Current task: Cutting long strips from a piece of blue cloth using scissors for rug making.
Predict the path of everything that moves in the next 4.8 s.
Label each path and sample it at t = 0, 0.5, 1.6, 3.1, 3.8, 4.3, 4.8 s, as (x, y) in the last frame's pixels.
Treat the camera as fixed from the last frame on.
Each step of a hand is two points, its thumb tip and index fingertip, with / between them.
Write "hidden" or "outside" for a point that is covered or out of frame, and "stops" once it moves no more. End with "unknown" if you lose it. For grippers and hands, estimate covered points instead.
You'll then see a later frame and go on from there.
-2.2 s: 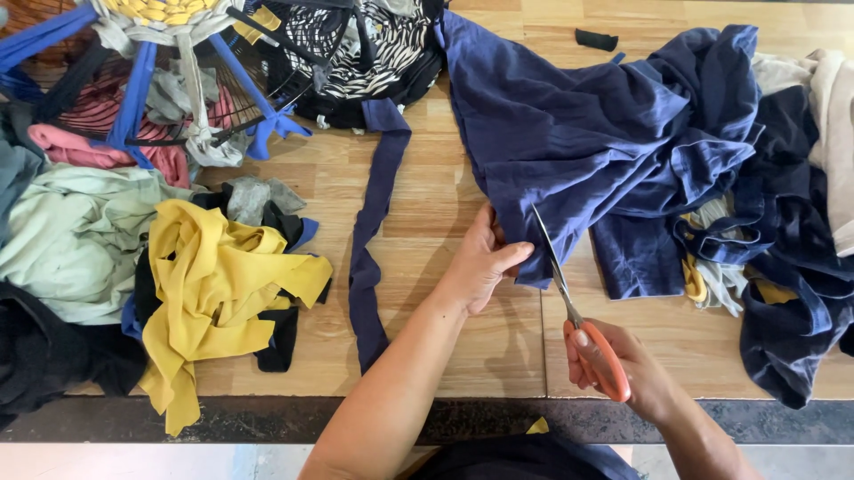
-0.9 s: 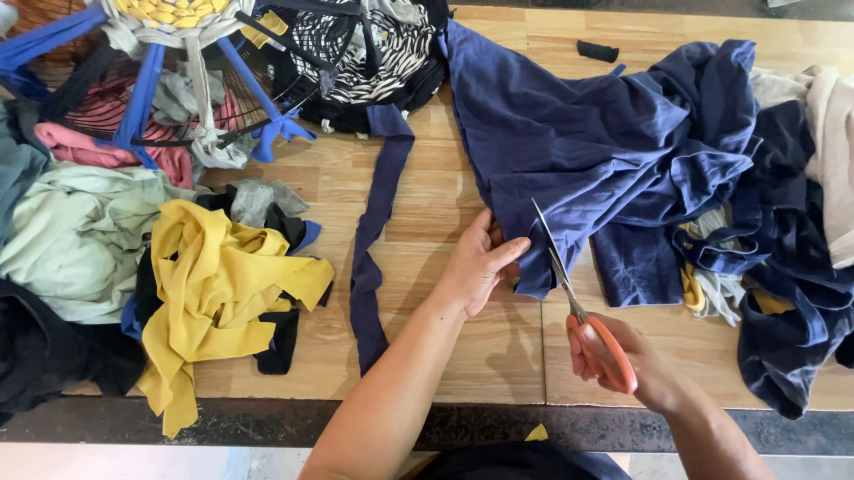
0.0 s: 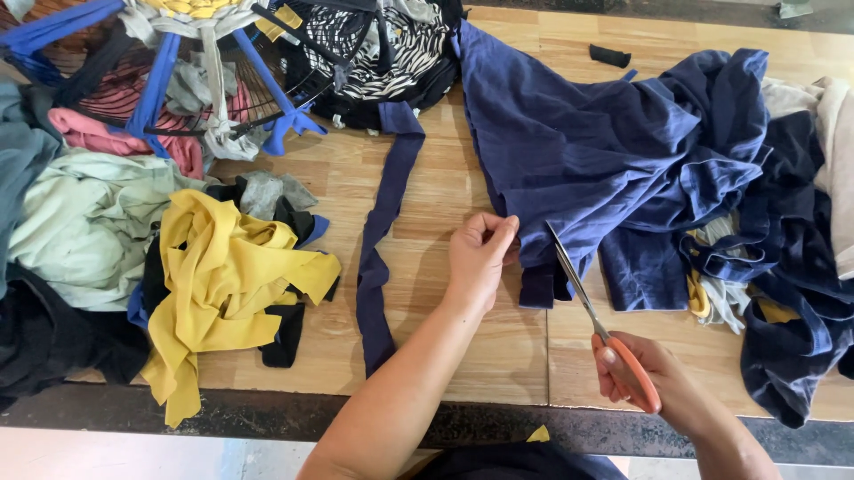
orange-handled scissors: (599, 329) (597, 330) (578, 307) (585, 307) (587, 303) (581, 296) (590, 309)
left hand: (517, 219)/(513, 232) (520, 228)/(529, 223) (548, 257)/(532, 242) (537, 243)/(537, 239) (537, 245)/(538, 236) (544, 257)/(547, 246) (517, 219)/(519, 223)
right hand: (604, 346)/(598, 361) (607, 345)/(595, 366) (581, 320)/(570, 342) (589, 327)/(579, 343) (589, 319)/(592, 349) (592, 317)/(575, 336) (592, 326)/(588, 343)

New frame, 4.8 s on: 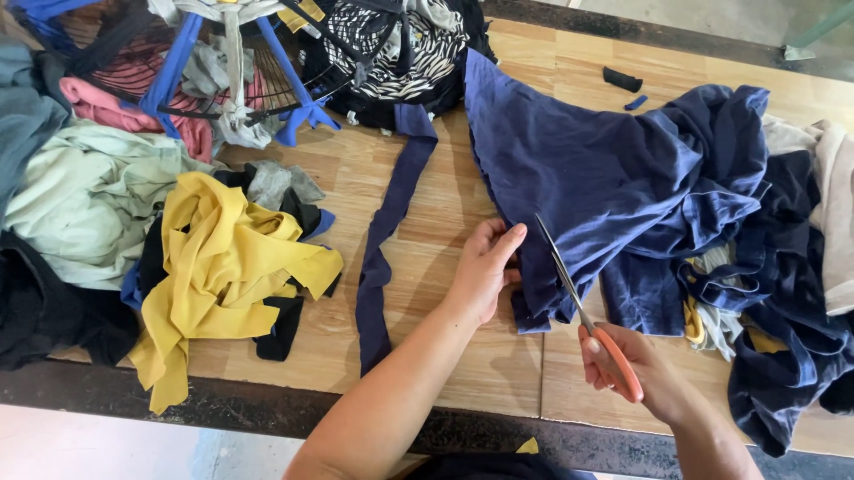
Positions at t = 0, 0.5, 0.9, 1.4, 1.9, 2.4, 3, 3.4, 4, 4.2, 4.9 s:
orange-handled scissors: (586, 320) (588, 322) (583, 325) (575, 303) (575, 313) (574, 311) (578, 307) (578, 288) (584, 304) (576, 299) (570, 291)
left hand: (525, 226)/(524, 231) (514, 227)/(514, 233) (525, 234)/(516, 245) (530, 242)/(518, 250) (531, 237)/(510, 217) (539, 238)/(536, 244) (541, 241)/(536, 250) (544, 245)/(537, 245) (525, 208)/(520, 211) (523, 216)/(522, 217) (516, 213)/(510, 203)
right hand: (588, 337)/(581, 353) (591, 340)/(583, 358) (594, 342)/(587, 371) (583, 315)/(567, 345) (575, 324)/(572, 353) (585, 326)/(572, 353) (581, 318)/(577, 349) (580, 304)/(578, 329) (588, 317)/(588, 349) (579, 314)/(573, 337) (574, 305)/(570, 330)

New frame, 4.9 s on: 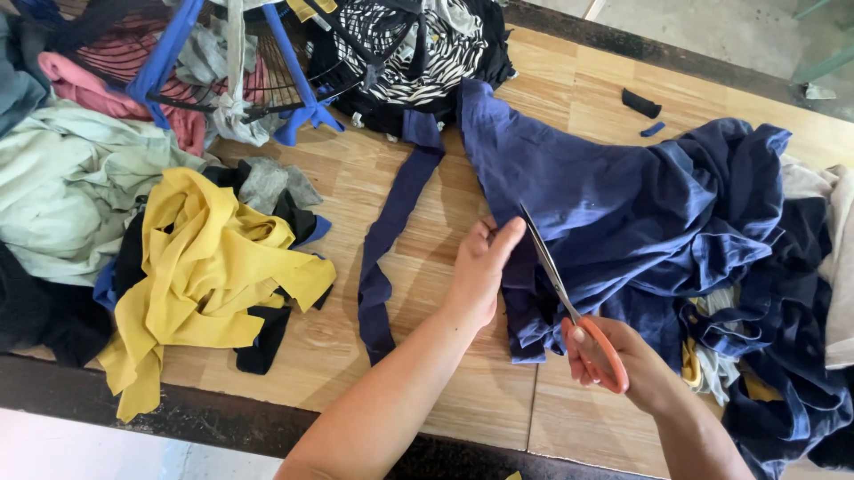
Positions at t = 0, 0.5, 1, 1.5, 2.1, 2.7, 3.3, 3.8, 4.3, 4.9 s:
orange-handled scissors: (571, 311) (563, 297) (563, 308) (672, 162) (673, 254) (584, 337) (562, 298) (571, 302) (567, 304) (565, 297)
large blue cloth: (618, 217) (617, 221) (614, 224) (626, 232) (631, 248) (638, 247) (630, 238) stops
left hand: (525, 228)/(518, 216) (526, 241)/(525, 239) (515, 218)/(496, 203) (511, 232)/(501, 205) (531, 253)/(510, 200) (524, 255)/(508, 201) (527, 259)/(503, 194) (514, 229)/(451, 187) (529, 232)/(522, 237) (512, 218)/(505, 207)
right hand: (574, 326)/(567, 350) (571, 309)/(559, 340) (567, 326)/(564, 349) (666, 219)/(620, 207) (670, 292)/(627, 297) (598, 349)/(580, 382) (571, 304)/(561, 343) (575, 312)/(569, 348) (569, 314)/(565, 343) (565, 311)/(568, 335)

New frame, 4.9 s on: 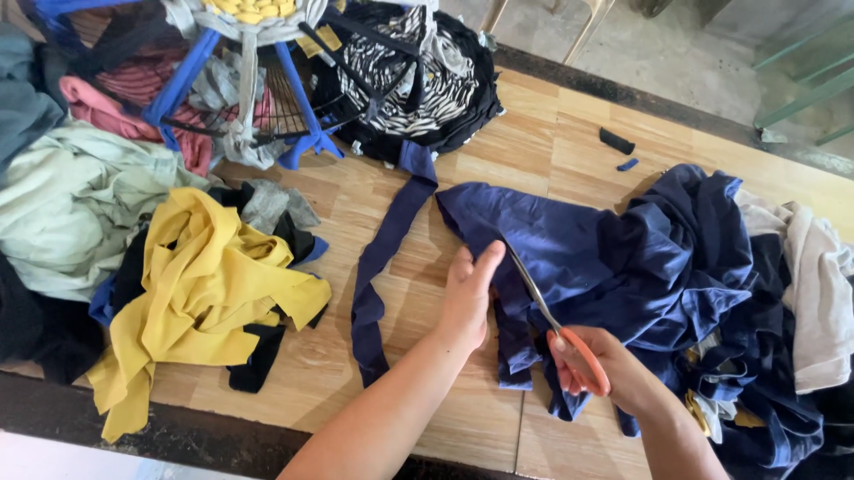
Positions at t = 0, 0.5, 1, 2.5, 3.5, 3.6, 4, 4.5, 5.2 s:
orange-handled scissors: (554, 324) (620, 210) (589, 177) (639, 228) (538, 317) (539, 320) (538, 326) (533, 336) (529, 327)
large blue cloth: (614, 269) (615, 267) (624, 272) (640, 280) (636, 283) (635, 283) (633, 286) (630, 283) (634, 293)
left hand: (504, 247)/(497, 236) (508, 264)/(507, 246) (509, 287)/(516, 236) (495, 260)/(513, 221) (519, 266)/(511, 196) (516, 267)/(509, 198) (514, 252)/(479, 190) (503, 230)/(502, 227) (510, 243)/(507, 243)
right hand: (554, 337)/(558, 361) (614, 243)/(612, 280) (544, 225)/(561, 212) (647, 258)/(606, 270) (543, 328)/(523, 354) (542, 332)/(526, 361) (539, 341)/(527, 367) (534, 351)/(523, 377) (530, 341)/(519, 367)

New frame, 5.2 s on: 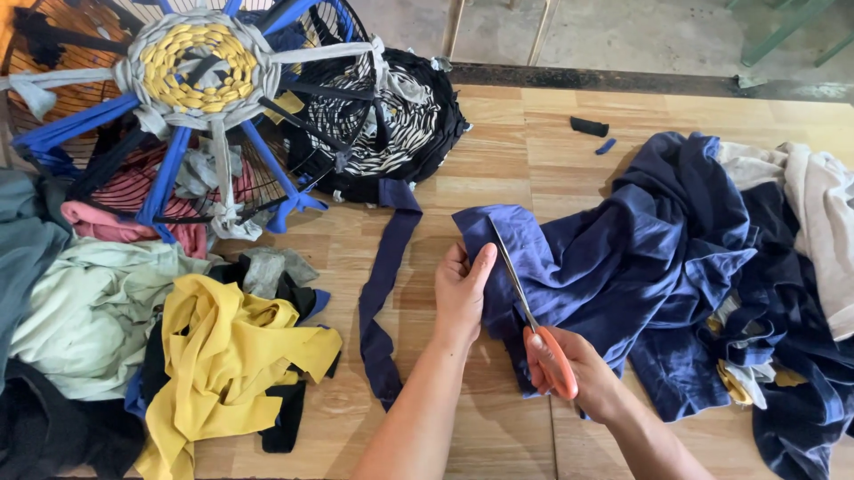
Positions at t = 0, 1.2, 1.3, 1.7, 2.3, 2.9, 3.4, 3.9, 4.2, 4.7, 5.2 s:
orange-handled scissors: (532, 321) (526, 320) (527, 321) (530, 313) (534, 307) (539, 282) (570, 246) (606, 244) (624, 239) (626, 225) (613, 228)
large blue cloth: (622, 264) (618, 259) (621, 260) (625, 261) (623, 261) (626, 260) (636, 256) (637, 256) stops
small white clothing tag: hidden hidden hidden hidden hidden hidden (511, 266) (534, 270) (540, 276) (548, 276) (541, 271)
left hand: (490, 246)/(490, 246) (465, 236)/(472, 232) (470, 237)/(478, 232) (486, 243)/(493, 241) (503, 253)/(511, 253) (509, 256)/(516, 257) (495, 249)/(504, 251) (497, 250)/(505, 272) (503, 253)/(503, 266) (521, 271)/(521, 277) (534, 279)/(532, 267)
right hand: (534, 334)/(533, 362) (528, 338)/(522, 353) (528, 336)/(524, 356) (533, 330)/(522, 345) (546, 326)/(524, 348) (536, 303)/(525, 329) (519, 287)/(535, 270) (548, 274)/(561, 261) (563, 280)/(569, 269) (567, 268)/(578, 260) (556, 267)/(564, 254)

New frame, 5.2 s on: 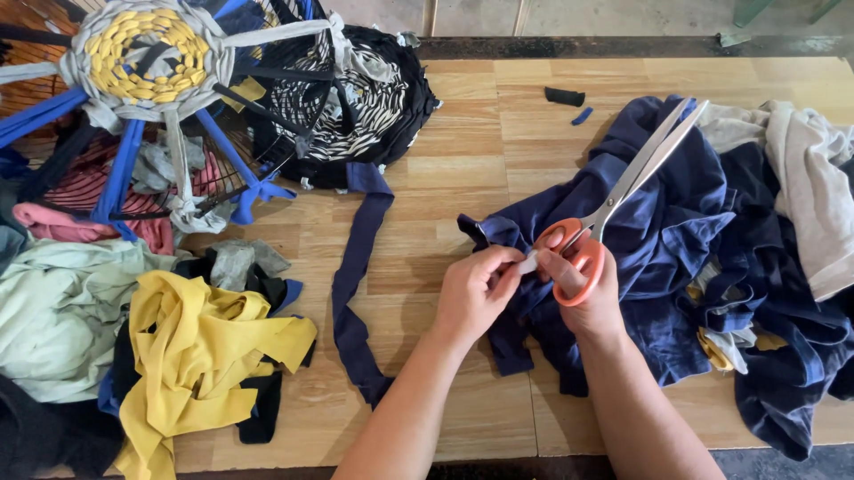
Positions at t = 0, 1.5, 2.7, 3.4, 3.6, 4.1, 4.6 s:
orange-handled scissors: (602, 215) (486, 263) (482, 272) (490, 275) (497, 269) (501, 269) (563, 234)
large blue cloth: (632, 240) (594, 243) (594, 244) (592, 244) (593, 244) (595, 245) (606, 246)
small white clothing tag: (530, 261) (440, 225) (447, 227) (453, 228) (456, 227) (450, 225) (517, 264)
left hand: (523, 269)/(520, 257) (448, 226)/(452, 223) (452, 233)/(454, 220) (457, 233)/(455, 233) (456, 234)/(454, 230) (456, 231)/(451, 230) (508, 275)/(508, 262)
right hand: (544, 256)/(552, 243) (513, 293)/(472, 312) (498, 297)/(472, 314) (488, 306)/(483, 308) (497, 293)/(488, 301) (500, 293)/(498, 306) (530, 269)/(534, 265)

